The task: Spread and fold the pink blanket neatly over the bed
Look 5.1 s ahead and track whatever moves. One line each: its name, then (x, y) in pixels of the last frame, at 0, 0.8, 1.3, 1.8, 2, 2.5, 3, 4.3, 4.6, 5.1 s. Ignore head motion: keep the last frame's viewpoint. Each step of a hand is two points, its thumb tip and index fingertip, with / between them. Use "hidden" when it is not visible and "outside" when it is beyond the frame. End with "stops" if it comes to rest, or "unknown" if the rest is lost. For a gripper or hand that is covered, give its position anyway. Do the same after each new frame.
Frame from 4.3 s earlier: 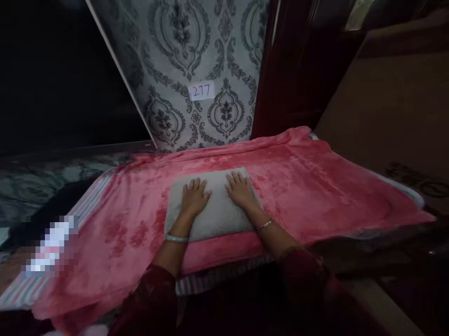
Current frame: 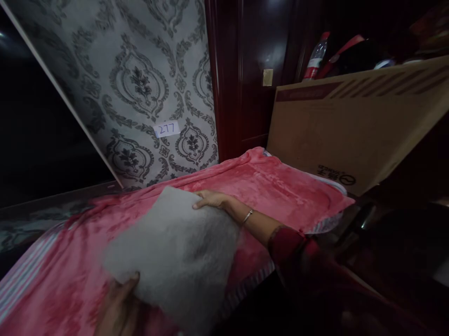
folded grey towel: (175, 254) (215, 238) (437, 235) outside outside outside outside outside outside hidden
right hand: (194, 211)/(187, 204) (242, 217)/(237, 190) outside unknown

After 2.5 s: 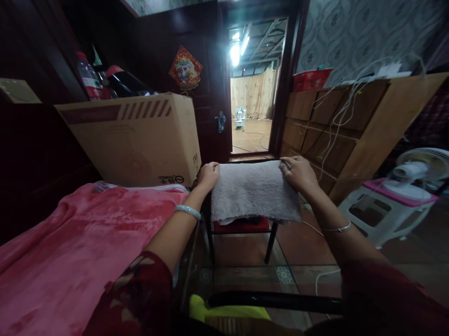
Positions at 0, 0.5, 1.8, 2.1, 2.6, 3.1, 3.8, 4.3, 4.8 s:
folded grey towel: (254, 190) (254, 195) (233, 204) (233, 204) hidden hidden hidden hidden hidden
pink fleece blanket: (74, 257) (74, 257) (74, 257) (74, 257) (74, 257) (74, 257) outside outside outside
left hand: (218, 166)/(221, 165) (248, 191)/(241, 168) unknown
right hand: (277, 164)/(276, 160) (255, 183)/(253, 167) outside outside/(60, 327) (111, 262)/(108, 251) (95, 242)/(94, 236) (30, 258)/(22, 257) (102, 206)/(110, 199) (103, 208)/(104, 201)

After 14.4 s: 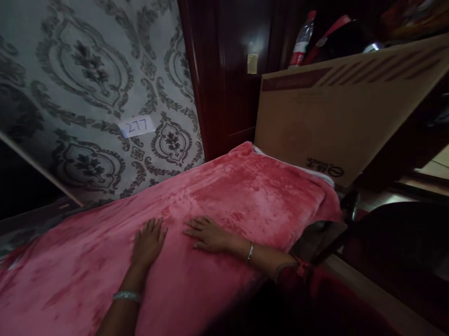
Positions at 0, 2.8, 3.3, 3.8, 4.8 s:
pink fleece blanket: (182, 229) (182, 229) (203, 213) (208, 211) (215, 209)
left hand: (162, 229)/(161, 219) (159, 226)/(159, 218) (206, 205)/(202, 197) (224, 202)/(220, 193) (224, 203)/(219, 194)
right hand: (192, 248)/(183, 233) (300, 184)/(302, 175) (294, 175)/(292, 174) unknown

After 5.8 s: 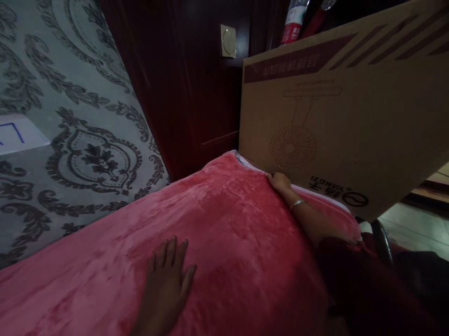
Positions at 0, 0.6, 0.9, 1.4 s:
right hand: (266, 174)/(270, 178) (250, 165)/(251, 166) (249, 167)/(252, 169) (285, 182)/(288, 186)

